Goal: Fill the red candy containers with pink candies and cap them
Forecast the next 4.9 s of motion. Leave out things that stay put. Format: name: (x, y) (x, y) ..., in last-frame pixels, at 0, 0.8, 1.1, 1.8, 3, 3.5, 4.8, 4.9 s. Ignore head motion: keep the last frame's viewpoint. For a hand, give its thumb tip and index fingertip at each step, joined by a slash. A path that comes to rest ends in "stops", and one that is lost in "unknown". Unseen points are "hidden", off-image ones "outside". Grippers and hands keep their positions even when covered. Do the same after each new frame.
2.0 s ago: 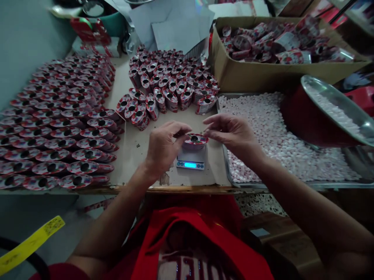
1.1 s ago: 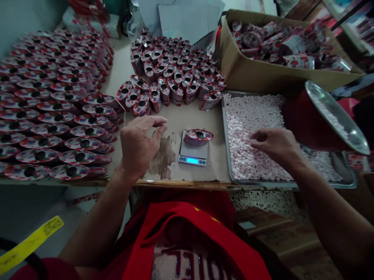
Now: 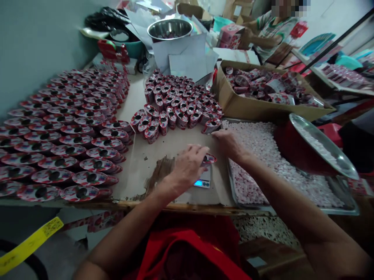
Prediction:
red candy container: (207, 159) (126, 109) (125, 116) hidden (125, 118) stops
red candy container: (152, 130) (152, 130) (152, 130) (171, 149) (208, 162) (207, 162) (178, 117) (155, 99)
red candy container: (144, 124) (144, 124) (144, 124) (154, 133) (172, 144) (167, 145) stops
red candy container: (137, 118) (137, 118) (137, 118) (148, 125) (164, 134) stops
left hand: (205, 168)/(210, 155) (133, 113)/(135, 108) (127, 117)/(134, 115) (146, 123)/(150, 125) (178, 151)/(182, 146) (200, 170)/(204, 148) (180, 118)/(169, 109) (164, 109)/(154, 95)
right hand: (220, 138)/(215, 139) (208, 148)/(204, 147) (209, 150)/(208, 151) (178, 148)/(178, 152) (261, 162)/(261, 162) (253, 159)/(257, 157) (272, 144)/(275, 139) (269, 135)/(272, 133)

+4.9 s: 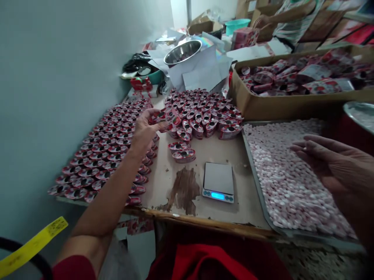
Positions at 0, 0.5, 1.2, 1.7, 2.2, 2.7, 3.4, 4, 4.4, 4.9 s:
red candy container: (165, 118) (162, 139) (146, 118) (148, 122) (149, 126) (151, 130) stops
red candy container: (184, 156) (184, 156) (182, 156) (212, 172) (223, 173) (223, 173) (223, 173) (219, 173) (222, 174) (222, 174)
left hand: (174, 125)/(165, 114) (179, 148)/(178, 139) (149, 124)/(148, 115) unknown
right hand: (299, 139)/(303, 135) (166, 142)/(156, 140) (186, 159)/(185, 160) (218, 174)/(219, 178) (249, 172)/(248, 174) (285, 177)/(285, 164) (289, 170)/(291, 169) (228, 173)/(220, 171) (278, 158)/(279, 148) (263, 171)/(258, 156)

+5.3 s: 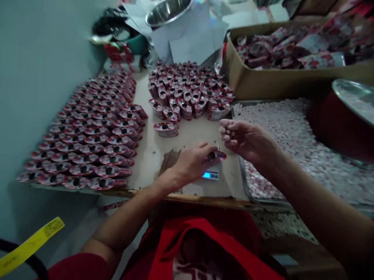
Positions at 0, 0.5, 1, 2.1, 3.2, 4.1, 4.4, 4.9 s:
red candy container: (214, 156) (120, 83) (136, 102) stops
red candy container: (166, 129) (163, 130) (187, 138) (206, 153) stops
left hand: (213, 160)/(212, 150) (123, 86)/(124, 74) (142, 103)/(142, 99) (187, 161)/(187, 142) (188, 155)/(189, 140) (193, 157)/(197, 141) (189, 158)/(193, 142) (192, 154)/(195, 139)
right hand: (224, 130)/(219, 124) (168, 129)/(167, 130) (190, 140)/(195, 144) (216, 133)/(218, 139) unknown

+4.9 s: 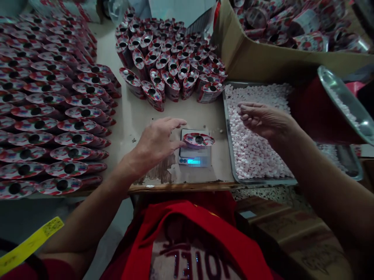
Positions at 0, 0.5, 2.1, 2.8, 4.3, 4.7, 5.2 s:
red candy container: (198, 140) (199, 140) (94, 62) hidden (106, 58) stops
red candy container: (153, 95) (153, 95) (193, 140) (197, 140) stops
left hand: (184, 143)/(187, 125) (184, 148)/(190, 132) (114, 76)/(108, 56) (136, 106)/(134, 79) (178, 142)/(175, 122) (189, 146)/(195, 126) (199, 148)/(200, 134)
right hand: (238, 110)/(240, 105) (207, 118)/(204, 118) (202, 143)/(196, 139) (264, 134)/(271, 132) (263, 125)/(268, 116) (242, 125)/(240, 125) (223, 119)/(221, 120)

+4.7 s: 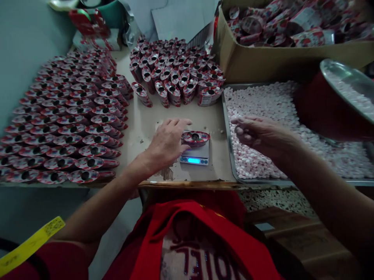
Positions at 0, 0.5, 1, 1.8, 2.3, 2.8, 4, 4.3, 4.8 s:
red candy container: (195, 138) (196, 138) (229, 118) (220, 101) (106, 48) (120, 73) hidden hidden hidden
red candy container: (162, 93) (162, 93) (162, 93) (162, 93) (162, 94) (162, 99) (197, 139) stops
left hand: (187, 145)/(192, 126) (197, 146)/(198, 133) (226, 118)/(233, 113) (224, 106)/(215, 94) (111, 57)/(106, 42) (125, 68)/(118, 67) (185, 138)/(184, 128) (185, 145)/(184, 131) (190, 135)/(190, 134)
right hand: (234, 122)/(233, 123) (213, 117)/(212, 118) (237, 120)/(233, 119) (257, 118)/(255, 118) (158, 93)/(162, 94) (165, 99)/(168, 103) (233, 124)/(235, 121) (262, 116)/(260, 116) (253, 119)/(252, 114)

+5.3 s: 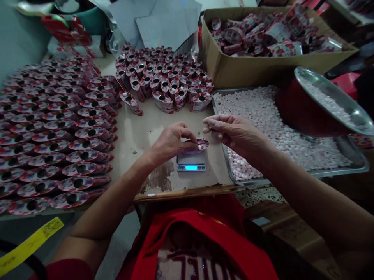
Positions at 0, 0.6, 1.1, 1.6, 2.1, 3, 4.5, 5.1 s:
red candy container: (196, 145) (193, 145) (193, 143) (99, 61) (101, 72) hidden hidden hidden
red candy container: (131, 103) (131, 103) (131, 103) (131, 103) (130, 103) (191, 145) (191, 145) (217, 133)
left hand: (196, 146)/(197, 144) (195, 143)/(196, 140) (194, 148)/(198, 142) (100, 64)/(102, 58) (120, 101)/(134, 101) (174, 144)/(174, 136) (231, 121)/(247, 115) (221, 132)/(226, 127)
right hand: (205, 122)/(204, 125) (203, 120)/(206, 133) (223, 111)/(219, 126) (231, 122)/(228, 132) (238, 118)/(234, 129) (209, 136)/(215, 135) (263, 123)/(256, 119) (227, 120)/(223, 123)

